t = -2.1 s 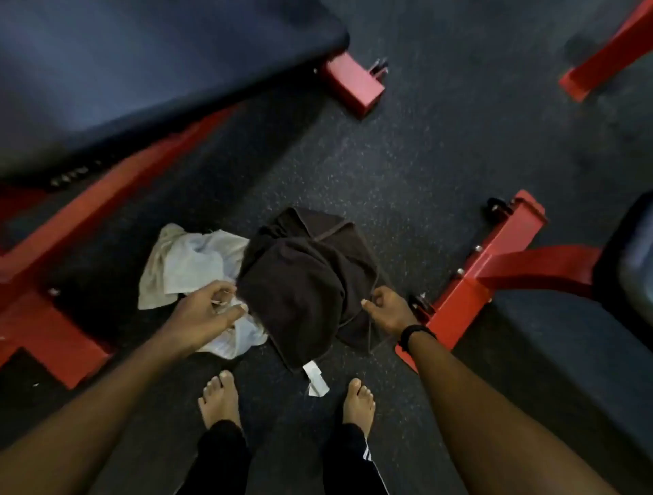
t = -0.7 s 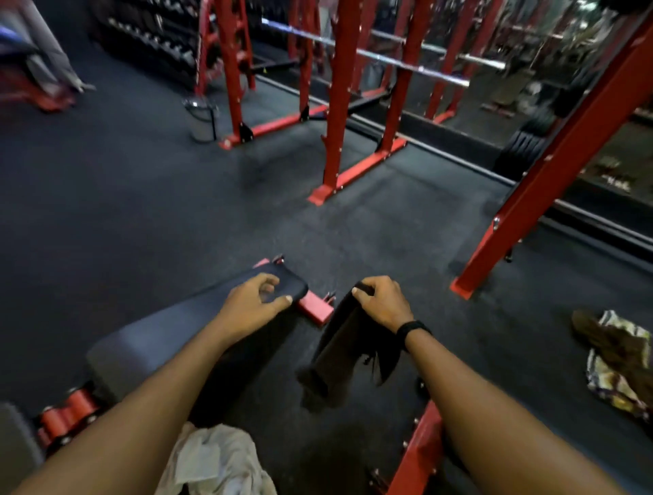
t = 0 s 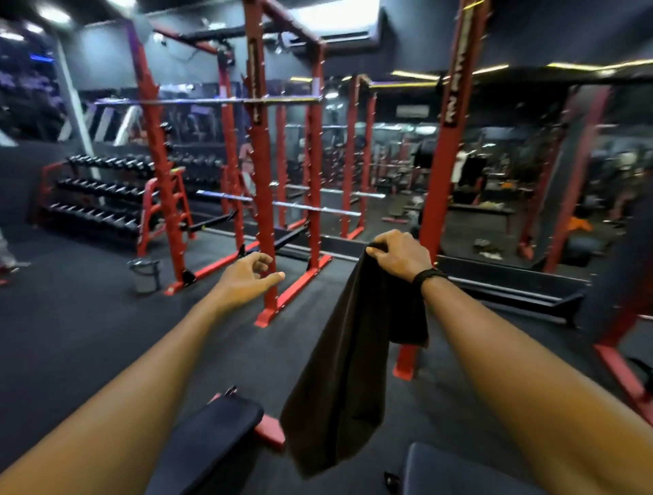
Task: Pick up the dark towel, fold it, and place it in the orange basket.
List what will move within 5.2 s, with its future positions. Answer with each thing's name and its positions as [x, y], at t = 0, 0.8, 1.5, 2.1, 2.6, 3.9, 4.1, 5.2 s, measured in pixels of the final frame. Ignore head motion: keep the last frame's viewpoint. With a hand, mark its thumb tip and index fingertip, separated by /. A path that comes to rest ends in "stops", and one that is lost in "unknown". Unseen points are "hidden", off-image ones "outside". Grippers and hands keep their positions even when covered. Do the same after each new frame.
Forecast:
left hand: [287, 275]/[277, 262] outside unknown

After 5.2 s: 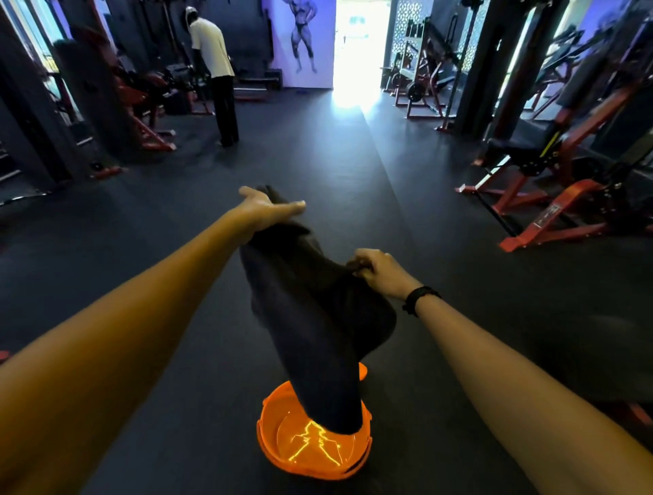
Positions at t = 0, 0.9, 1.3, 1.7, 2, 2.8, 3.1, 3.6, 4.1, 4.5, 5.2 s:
dark brown towel: [316, 316] [293, 279] [285, 285] [286, 294] [296, 301] [288, 348] [283, 333] [283, 327] [304, 313] [307, 305] [292, 306]
left hand: [307, 206]/[257, 190] [301, 204]/[303, 211] [247, 210]/[243, 214] [220, 233]/[208, 228] [222, 275]/[212, 250] [219, 268]/[211, 281] [253, 273]/[247, 282] [284, 249]/[284, 264] [267, 281]/[259, 282] [273, 273]/[271, 268] [259, 265]/[267, 269]
right hand: [356, 268]/[355, 269] [336, 256]/[325, 280] [356, 217]/[355, 214] [384, 231]/[383, 230] [401, 239]/[401, 240] [381, 283]/[389, 281] [329, 269]/[347, 280] [301, 273]/[307, 272] [356, 251]/[357, 246] [373, 283]/[373, 273] [335, 291]/[339, 284]

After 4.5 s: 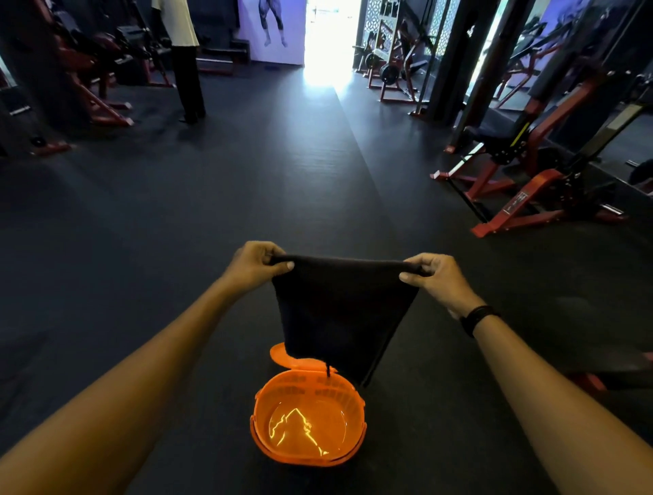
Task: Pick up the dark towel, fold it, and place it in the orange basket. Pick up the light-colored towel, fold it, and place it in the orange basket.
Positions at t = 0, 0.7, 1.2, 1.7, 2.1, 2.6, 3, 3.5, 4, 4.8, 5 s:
dark brown towel: [340, 309] [325, 312] [331, 308] [328, 308] [327, 301] [318, 335] [343, 384] [307, 405] [302, 420] stops
left hand: [291, 273]/[288, 267] [277, 265]/[283, 268] [286, 284]/[271, 260] [281, 286]/[274, 274] [274, 264]/[273, 255] [272, 311]/[266, 306] [278, 375]/[275, 373] [282, 411]/[281, 406] [283, 395]/[274, 381] [183, 281]/[159, 271] [103, 281]/[62, 274]
right hand: [399, 282]/[398, 271] [371, 294]/[363, 283] [374, 282]/[384, 254] [374, 298]/[382, 287] [369, 284]/[371, 265] [344, 311]/[349, 299] [335, 369]/[339, 361] [326, 393]/[329, 382] [318, 376]/[325, 364] [278, 245]/[294, 229] [230, 223]/[245, 200]

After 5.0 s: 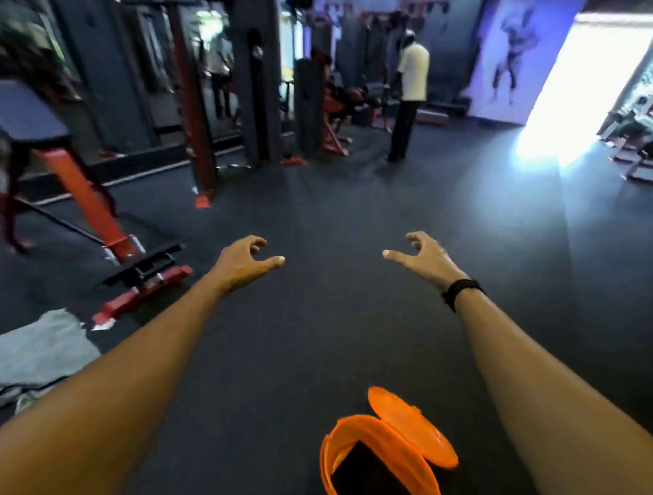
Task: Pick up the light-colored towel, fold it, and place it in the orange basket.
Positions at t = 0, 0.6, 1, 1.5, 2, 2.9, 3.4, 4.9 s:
left hand: [284, 257]/[267, 243] outside unknown
right hand: [384, 251]/[405, 237] outside unknown

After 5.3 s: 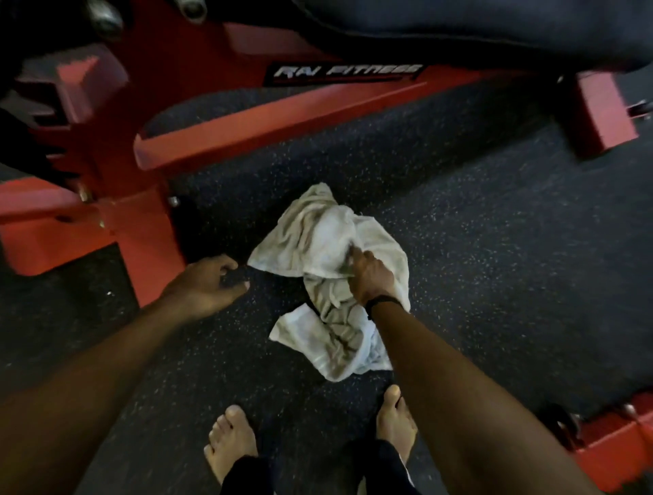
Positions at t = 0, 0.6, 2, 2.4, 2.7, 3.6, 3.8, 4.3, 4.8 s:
off-white towel: [335, 284] outside hidden hidden hidden hidden hidden hidden hidden

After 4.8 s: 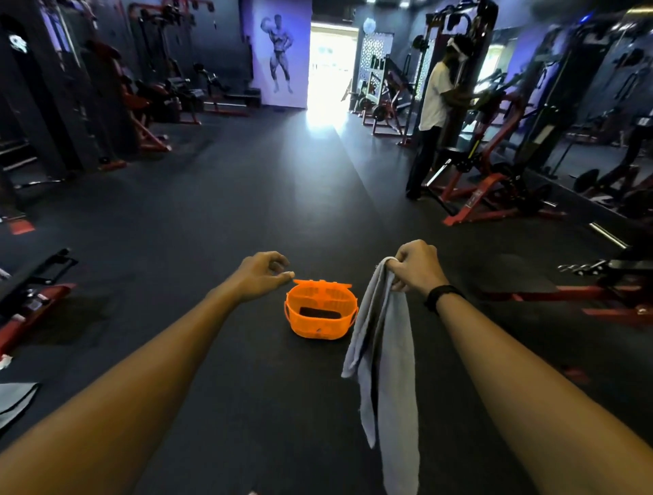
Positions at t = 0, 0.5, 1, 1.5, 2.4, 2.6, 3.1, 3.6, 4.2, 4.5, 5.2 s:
off-white towel: [388, 367] [329, 258] [336, 221] [342, 200] [329, 188] [322, 181] [315, 167] [320, 192] [320, 185] [320, 186] [317, 198]
left hand: [295, 269]/[291, 259] [348, 208]/[348, 209] [338, 166]/[335, 170] [333, 175]/[332, 166] [324, 165]/[319, 164] [322, 152]/[320, 154] [317, 136]/[316, 143] [300, 149]/[295, 146] [296, 154]/[291, 164] [290, 165]/[283, 162] [266, 177]/[264, 177]
right hand: [390, 260]/[393, 269] [353, 192]/[357, 201] [339, 189]/[343, 191] [338, 179]/[343, 178] [325, 158]/[328, 160] [327, 170]/[329, 173] [325, 174]/[321, 182] [342, 162]/[345, 158] [360, 159]/[362, 158] [371, 160]/[375, 161] [365, 181]/[364, 177]

